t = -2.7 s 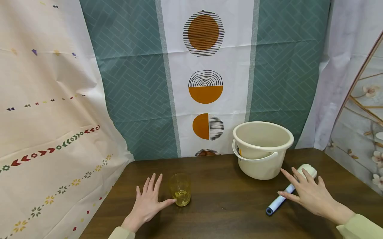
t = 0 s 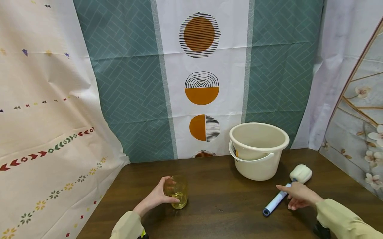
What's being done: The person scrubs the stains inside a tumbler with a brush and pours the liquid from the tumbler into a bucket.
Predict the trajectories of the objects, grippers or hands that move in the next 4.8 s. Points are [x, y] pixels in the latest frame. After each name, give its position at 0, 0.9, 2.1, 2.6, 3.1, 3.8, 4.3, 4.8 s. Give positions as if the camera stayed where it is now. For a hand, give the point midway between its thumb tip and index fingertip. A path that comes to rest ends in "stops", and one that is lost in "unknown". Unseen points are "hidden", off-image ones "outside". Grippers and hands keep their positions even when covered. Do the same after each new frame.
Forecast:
yellow glass tumbler: [177, 193] [183, 192] [206, 191] [212, 191] [212, 192] [212, 192] [211, 191] [215, 191]
sponge brush with blue handle: [287, 189] [287, 189] [292, 181] [298, 168] [304, 155] [284, 149] [270, 156] [264, 164]
left hand: [173, 189] [180, 189] [204, 188] [209, 188] [209, 189] [208, 189] [209, 189] [212, 189]
right hand: [282, 193] [282, 194] [288, 187] unknown

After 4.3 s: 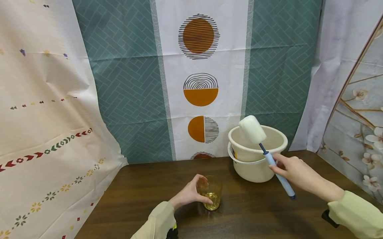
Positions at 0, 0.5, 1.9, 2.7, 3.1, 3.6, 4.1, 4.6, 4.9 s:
sponge brush with blue handle: [269, 158] [263, 165] [259, 170] [252, 162] [247, 162] [238, 164] [232, 165] [226, 167] [224, 168]
right hand: [270, 166] [267, 173] [262, 173] [252, 162] [248, 162] [240, 161] [234, 162] [227, 160] [225, 163]

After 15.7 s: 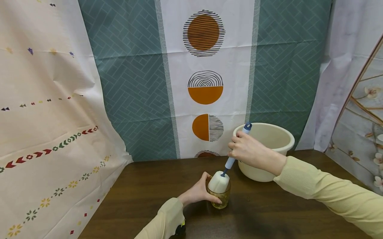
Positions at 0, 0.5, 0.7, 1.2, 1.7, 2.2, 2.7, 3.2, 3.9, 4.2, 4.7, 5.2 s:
sponge brush with blue handle: [231, 161] [230, 159] [231, 158] [232, 158] [234, 158] [234, 159] [233, 160] [232, 164] [230, 167] stops
right hand: [232, 154] [232, 151] [233, 151] [235, 150] [236, 150] [236, 151] [234, 153] [233, 157] [232, 161] stops

